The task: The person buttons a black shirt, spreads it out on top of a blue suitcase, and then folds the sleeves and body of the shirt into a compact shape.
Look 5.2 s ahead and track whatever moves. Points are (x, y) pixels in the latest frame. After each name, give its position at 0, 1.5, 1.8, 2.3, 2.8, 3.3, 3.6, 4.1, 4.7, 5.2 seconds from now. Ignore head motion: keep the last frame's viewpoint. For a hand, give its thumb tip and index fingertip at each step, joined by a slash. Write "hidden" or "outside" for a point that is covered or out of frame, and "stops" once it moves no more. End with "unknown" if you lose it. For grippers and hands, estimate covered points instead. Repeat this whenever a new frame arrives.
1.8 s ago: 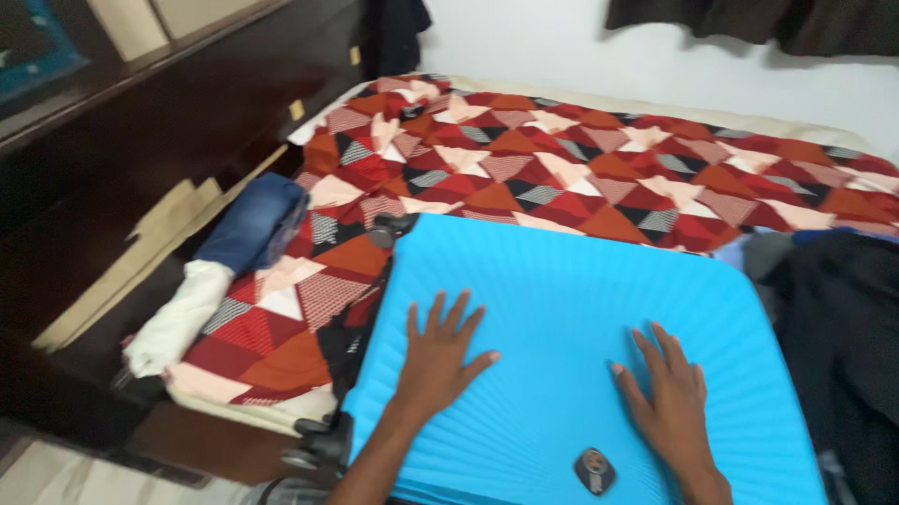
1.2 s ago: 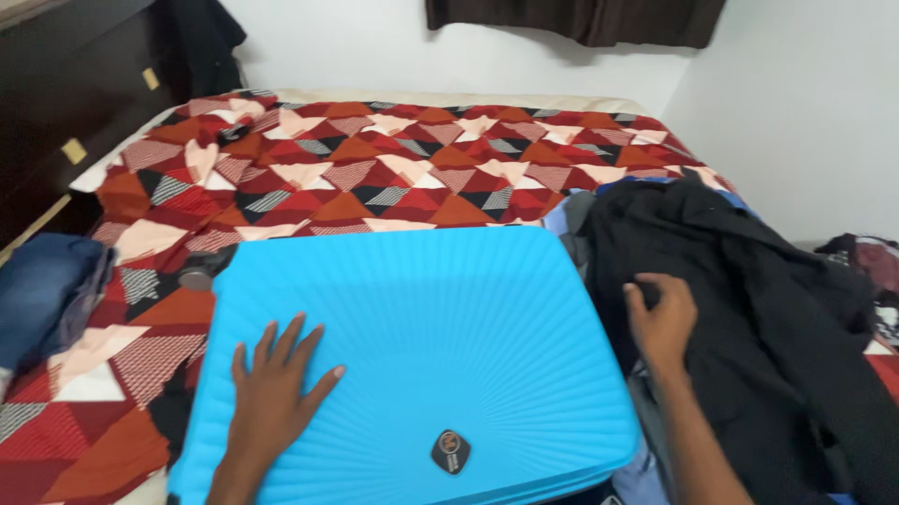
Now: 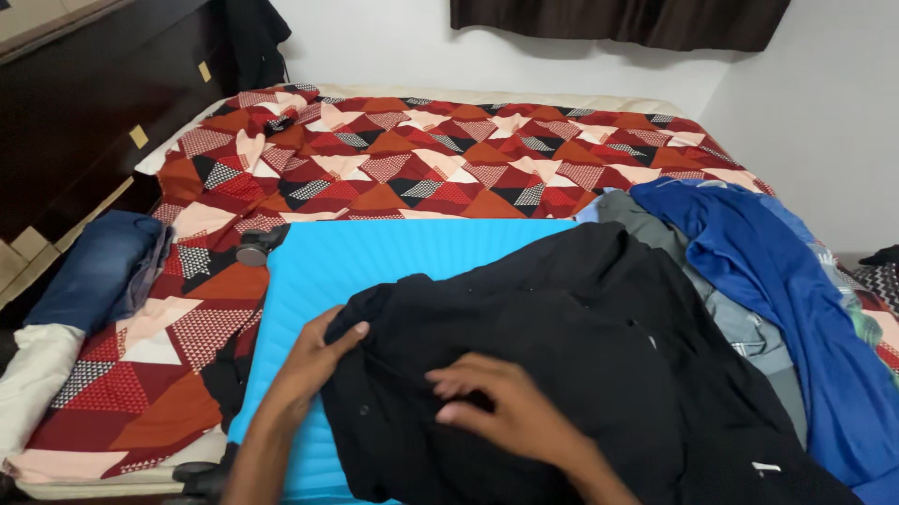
black button-up shirt: (562, 372) (430, 376) (431, 371) (427, 375) (422, 379) (405, 381) (405, 376) (402, 379) (406, 386) (427, 372)
left hand: (367, 323)/(371, 313) (332, 253)/(326, 233) (270, 371)/(289, 355) (358, 283)/(330, 257) (350, 244)/(355, 255) (424, 379)/(411, 319) (427, 440)/(427, 438) (417, 469)/(420, 421) outside (381, 226)/(366, 223)
right hand: (445, 414)/(437, 376) (479, 311)/(487, 298) (520, 217)/(520, 224) (546, 314)/(554, 269) (483, 325)/(483, 317) (466, 293)/(471, 264) (452, 305)/(452, 282) (453, 297)/(452, 266) (483, 260)/(494, 256) (511, 221)/(515, 221)

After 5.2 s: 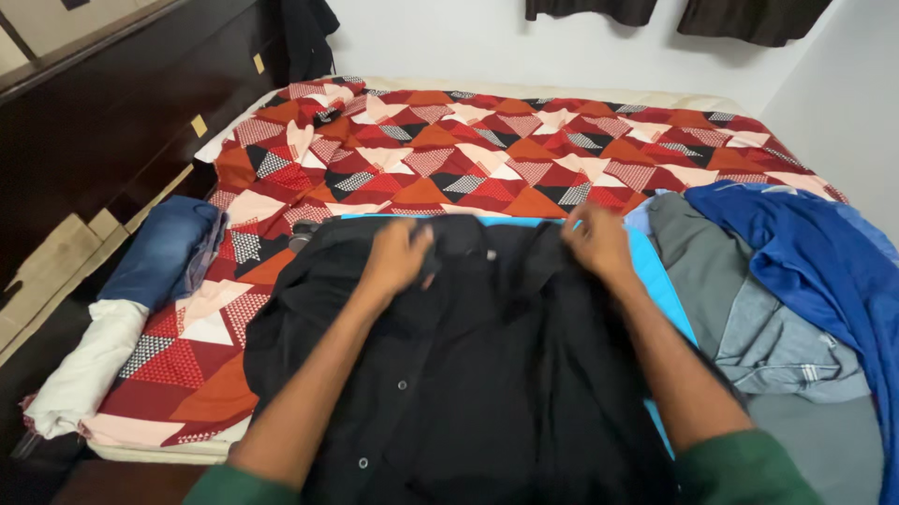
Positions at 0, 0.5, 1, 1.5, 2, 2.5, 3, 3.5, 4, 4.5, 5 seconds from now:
black button-up shirt: (471, 376) (467, 365) (466, 368) (449, 375) (442, 368) (453, 357) (449, 356) (454, 366) (455, 367) (453, 364) (444, 356)
left hand: (434, 227)/(419, 222) (427, 261)/(410, 256) (413, 271)/(400, 266) (440, 265)/(440, 261) (434, 237)/(426, 245) (440, 262)/(440, 249) (435, 262)/(433, 252) (443, 277)/(439, 275) (453, 280)/(447, 275) (446, 278)/(447, 274) (446, 286)/(446, 273)
right hand: (568, 227)/(572, 227) (575, 327)/(604, 308) (600, 294)/(613, 293) (505, 367)/(505, 370) (445, 327)/(457, 278) (513, 284)/(505, 255) (508, 223)/(518, 239) (514, 292)/(527, 297) (488, 305)/(507, 299) (500, 271)/(510, 274) (462, 287)/(463, 279)

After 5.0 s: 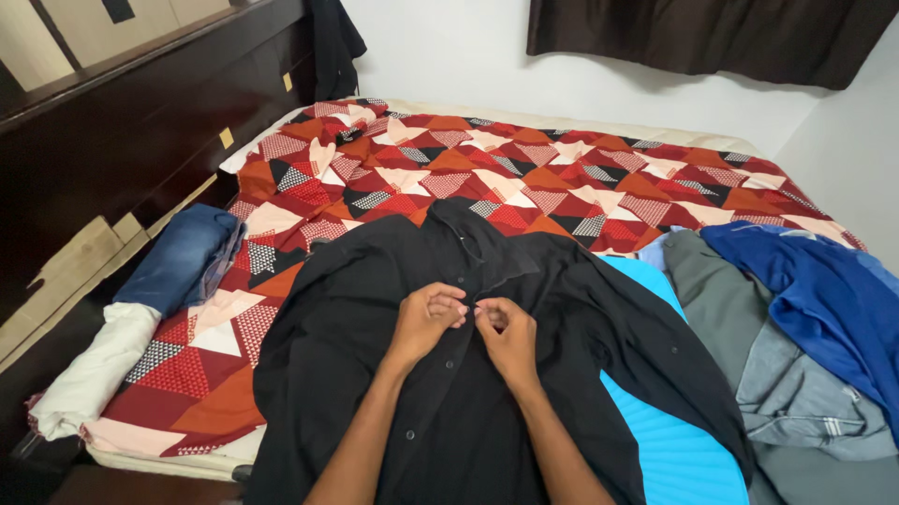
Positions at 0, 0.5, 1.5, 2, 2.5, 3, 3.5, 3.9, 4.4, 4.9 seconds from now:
black button-up shirt: (457, 379) (455, 382) (452, 383) (451, 382) (451, 385) (451, 382) (449, 381) (451, 382) (455, 398) (447, 402)
left hand: (463, 309)/(463, 296) (463, 311)/(463, 295) (465, 312)/(456, 295) (463, 315)/(456, 289) (465, 316)/(456, 288) (463, 311)/(436, 290) (467, 319)/(449, 282) (466, 322)/(451, 290) (472, 325)/(468, 310) (468, 323)/(450, 297)
right hand: (479, 310)/(480, 303) (486, 313)/(484, 307) (477, 314)/(478, 309) (479, 320)/(474, 313) (466, 325)/(471, 316) (472, 322)/(470, 318) (477, 318)/(477, 318) (474, 322)/(475, 319) (483, 321)/(479, 320) (478, 333)/(479, 319)

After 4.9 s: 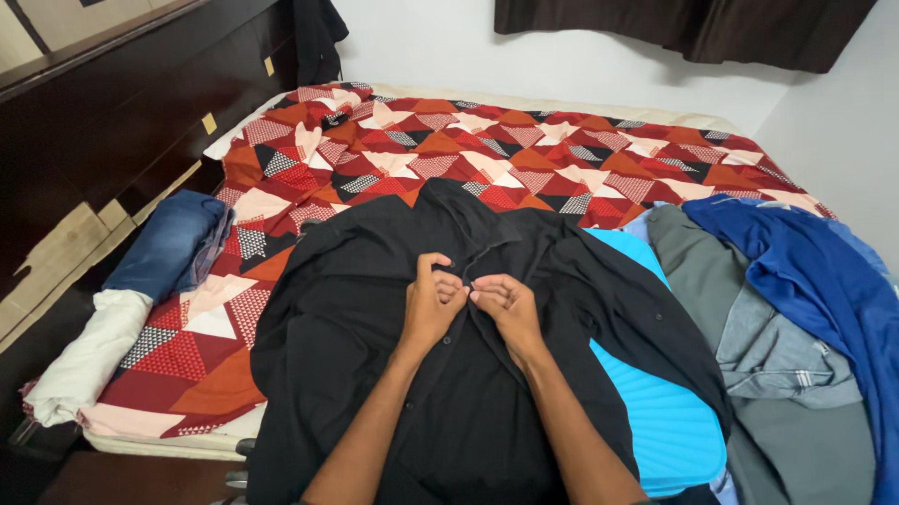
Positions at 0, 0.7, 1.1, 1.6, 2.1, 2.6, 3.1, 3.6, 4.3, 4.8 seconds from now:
black button-up shirt: (449, 362) (456, 356) (457, 351) (452, 352) (452, 352) (453, 354) (454, 353) (452, 354) (452, 354) (451, 344)
left hand: (467, 288)/(449, 263) (453, 286)/(454, 279) (452, 286)/(452, 283) (457, 282)/(444, 262) (458, 285)/(443, 260) (459, 282)/(439, 265) (464, 287)/(447, 258) (456, 281)/(432, 267) (462, 260)/(464, 236) (464, 213)/(462, 205)
right hand: (476, 297)/(477, 284) (481, 286)/(494, 285) (463, 284)/(473, 283) (475, 284)/(481, 281) (470, 288)/(475, 281) (472, 289)/(472, 286) (469, 291)/(473, 288) (468, 292)/(472, 290) (471, 301)/(472, 295) (478, 291)/(479, 286)

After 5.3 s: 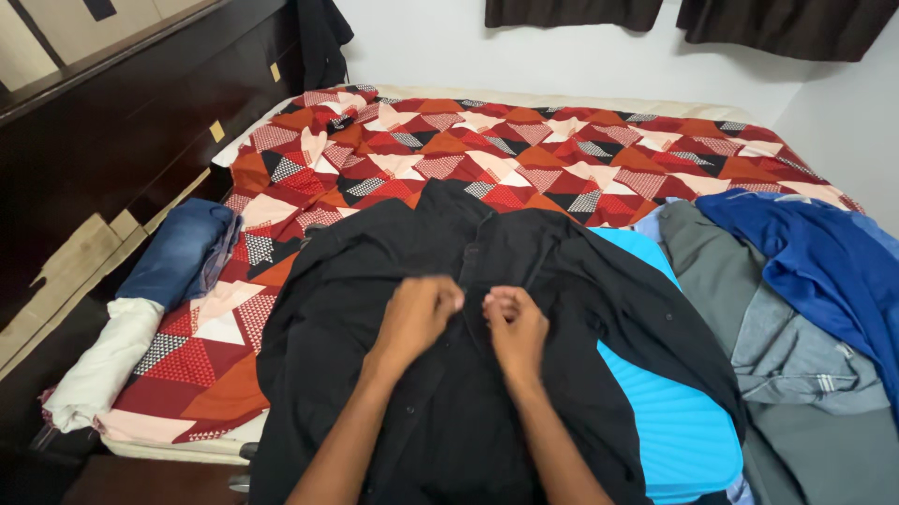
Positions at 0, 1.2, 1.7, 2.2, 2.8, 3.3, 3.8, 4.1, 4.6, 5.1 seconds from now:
black button-up shirt: (452, 365) (449, 359) (443, 352) (444, 344) (441, 344) (444, 346) stops
left hand: (456, 301)/(457, 295) (455, 282)/(444, 273) (451, 272)/(444, 274) (453, 271)/(454, 273) (452, 274)/(454, 274) (456, 275)/(456, 278) (450, 279)/(451, 286) (451, 278)/(452, 288) (453, 284)/(454, 284) (456, 289)/(455, 284)
right hand: (489, 294)/(491, 290) (491, 314)/(493, 308) (483, 263)/(488, 264) (469, 272)/(471, 270) (465, 278)/(466, 275) (462, 283)/(464, 280) (459, 286)/(460, 282) (464, 285)/(464, 284) (465, 293)/(465, 285) (465, 292)/(463, 286)

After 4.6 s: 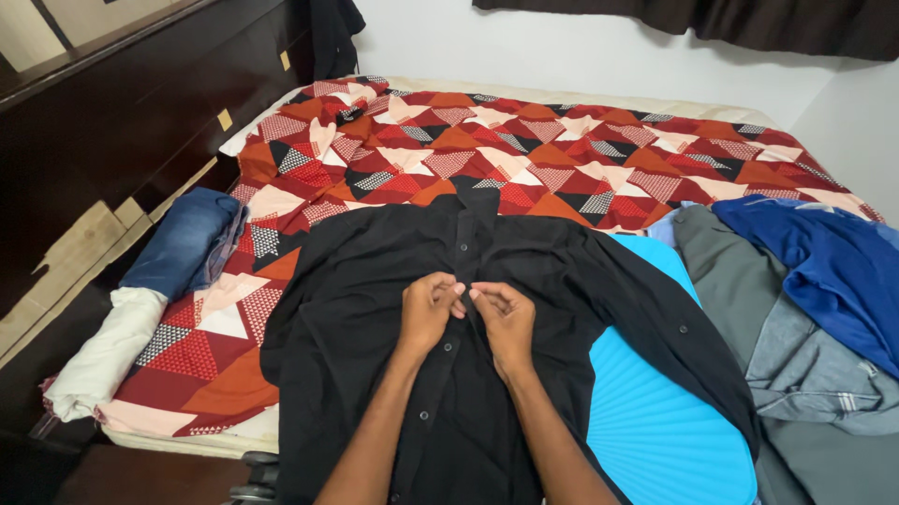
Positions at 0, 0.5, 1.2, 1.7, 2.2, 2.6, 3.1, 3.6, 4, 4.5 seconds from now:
left hand: (462, 285)/(462, 284) (465, 290)/(464, 286) (463, 290)/(465, 288) (454, 291)/(454, 289) (455, 287)/(455, 282) (457, 277)/(455, 276) (443, 224)/(438, 219) (447, 274)/(453, 273) (446, 290)/(445, 291) (445, 272)/(450, 270)
right hand: (473, 295)/(474, 286) (474, 294)/(471, 287) (474, 294)/(474, 288) (473, 293)/(472, 288) (470, 289)/(470, 288) (473, 314)/(483, 305) (501, 392)/(483, 363) (459, 323)/(469, 311) (472, 304)/(477, 295) (481, 266)/(483, 265)

